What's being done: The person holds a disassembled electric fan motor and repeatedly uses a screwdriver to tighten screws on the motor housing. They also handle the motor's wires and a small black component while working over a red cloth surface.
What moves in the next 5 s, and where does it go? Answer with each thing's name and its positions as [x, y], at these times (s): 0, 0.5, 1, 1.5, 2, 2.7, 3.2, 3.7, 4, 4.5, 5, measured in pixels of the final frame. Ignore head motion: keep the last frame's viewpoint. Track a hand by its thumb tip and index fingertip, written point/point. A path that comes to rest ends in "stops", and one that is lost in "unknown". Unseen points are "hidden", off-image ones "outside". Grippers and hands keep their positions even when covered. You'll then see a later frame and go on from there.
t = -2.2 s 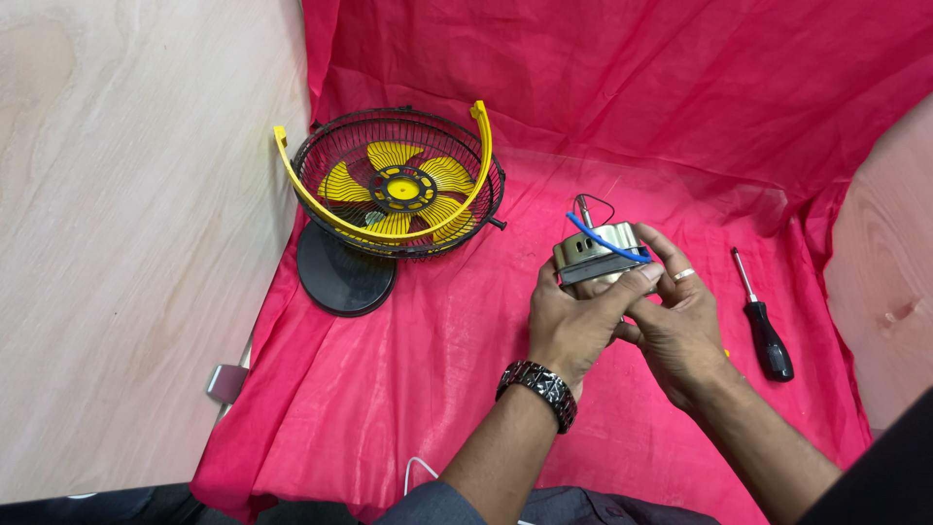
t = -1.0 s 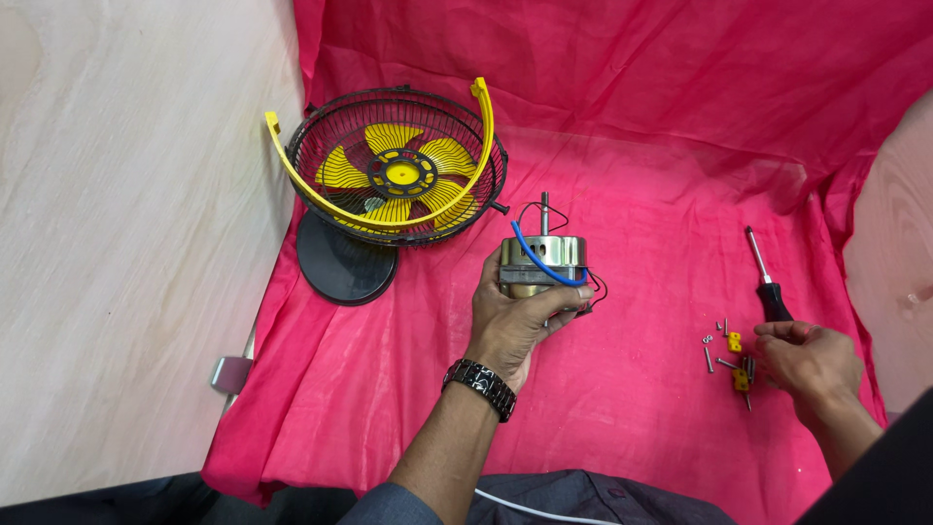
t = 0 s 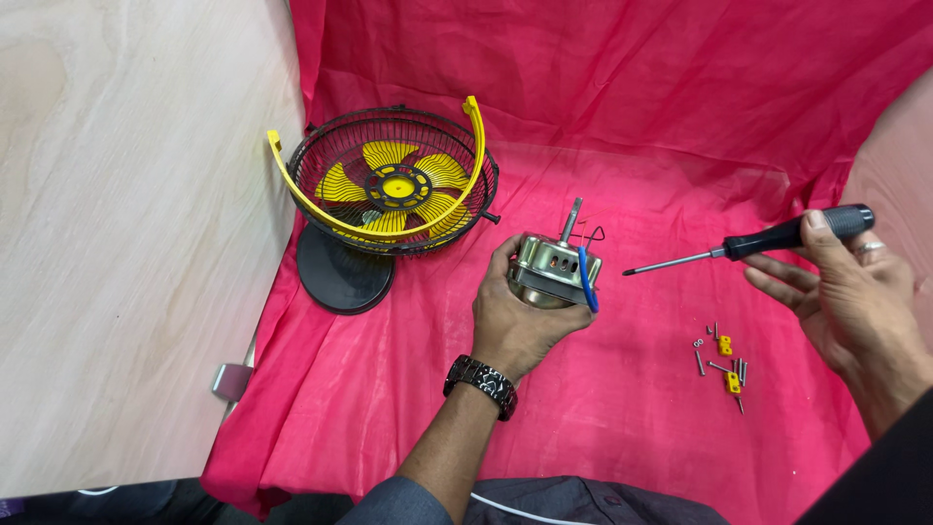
metal fan motor with wires: [554, 271] [542, 298] [548, 299] [559, 298] [563, 298] [563, 303] [563, 294] [565, 296] [571, 296] [582, 299] [588, 295]
black-handled screwdriver: [755, 244] [671, 229] [650, 219] [649, 213] [648, 211] [651, 216] [655, 208] [655, 207] [655, 207] [656, 201] [660, 195]
left hand: [593, 308]/[523, 239] [578, 339]/[514, 265] [579, 347]/[522, 262] [588, 343]/[531, 259] [593, 345]/[539, 264] [597, 348]/[545, 273] [597, 341]/[543, 265] [596, 342]/[541, 263] [599, 342]/[541, 266] [613, 346]/[588, 281] [614, 341]/[595, 281]
right hand: [821, 217]/[814, 226] [724, 171]/[761, 132] [693, 158]/[722, 107] [673, 151]/[714, 100] [716, 140]/[716, 95] [716, 143]/[736, 112] [716, 137]/[743, 104] [721, 150]/[741, 101] [704, 143]/[739, 104] [711, 138]/[724, 93] [714, 130]/[726, 88]

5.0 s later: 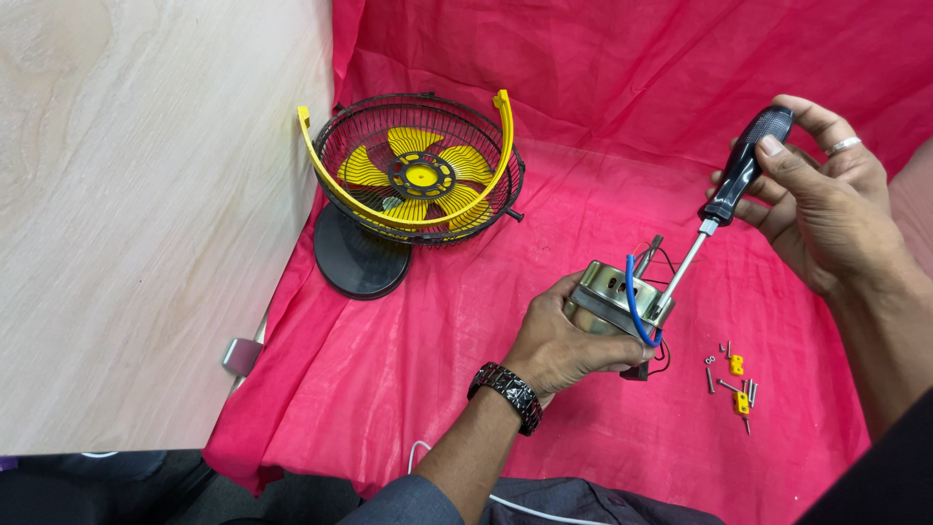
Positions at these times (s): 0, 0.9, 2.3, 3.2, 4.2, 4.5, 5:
metal fan motor with wires: [620, 302] [605, 301] [600, 309] [581, 294] [594, 298] [607, 299] [618, 293]
black-handled screwdriver: [722, 204] [718, 199] [722, 216] [785, 346] [787, 296] stops
long silver screw: [727, 385] [727, 385] [727, 385] [727, 385] hidden hidden [771, 328]
left hand: [645, 350]/[627, 288] [640, 347]/[617, 303] [635, 343]/[614, 303] [604, 312]/[596, 294] [607, 305]/[605, 301] [619, 305]/[617, 301] [627, 311]/[626, 280]
right hand: [769, 145]/[784, 103] [752, 142]/[775, 91] [767, 165]/[790, 138] [761, 330]/[805, 295] [725, 395]/[729, 366] [720, 392]/[722, 355] [783, 324]/[774, 322]

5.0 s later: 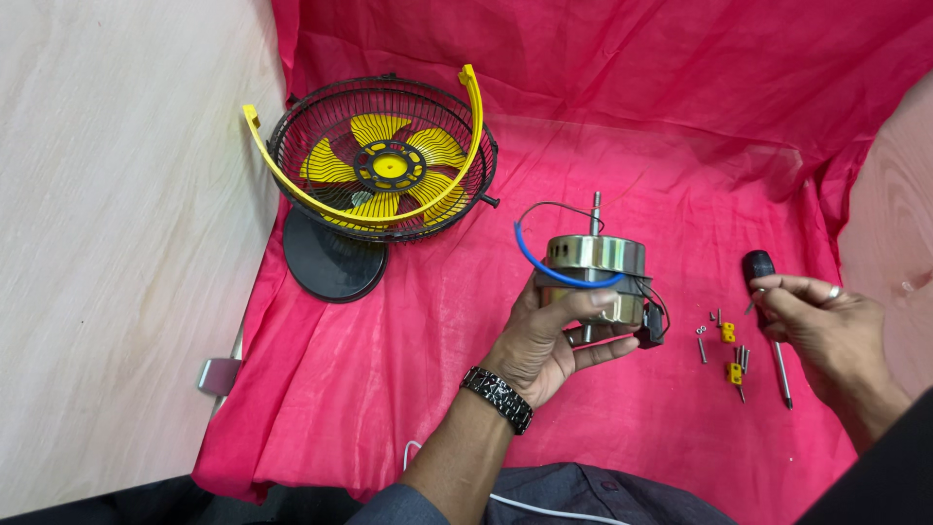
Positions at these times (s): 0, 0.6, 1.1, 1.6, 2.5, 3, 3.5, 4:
metal fan motor with wires: [593, 280] [632, 278] [598, 270] [582, 275] [608, 268] [630, 270] [660, 255] [654, 253]
left hand: [601, 301]/[601, 263] [590, 250]/[641, 240] [524, 221]/[624, 246] [518, 237]/[607, 266] [606, 252]/[592, 230] [671, 275]/[583, 210] [613, 270]/[628, 324] [584, 278]/[559, 290]
right hand: [767, 288]/[758, 286] [701, 276]/[729, 316] [650, 295]/[647, 286] [630, 284]/[646, 311] [672, 256]/[673, 326] [669, 285]/[678, 323] [699, 255]/[703, 311] [689, 263]/[713, 310]

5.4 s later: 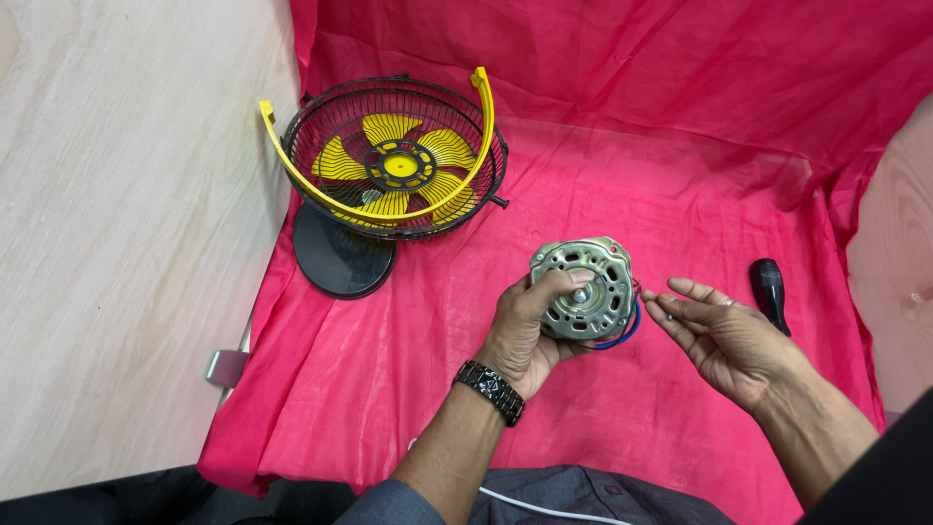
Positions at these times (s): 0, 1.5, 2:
left hand: [576, 274]/[594, 265] [548, 262]/[581, 269] [577, 261]/[591, 270]
right hand: [680, 298]/[670, 282] [683, 265]/[674, 245] [684, 253]/[676, 240]

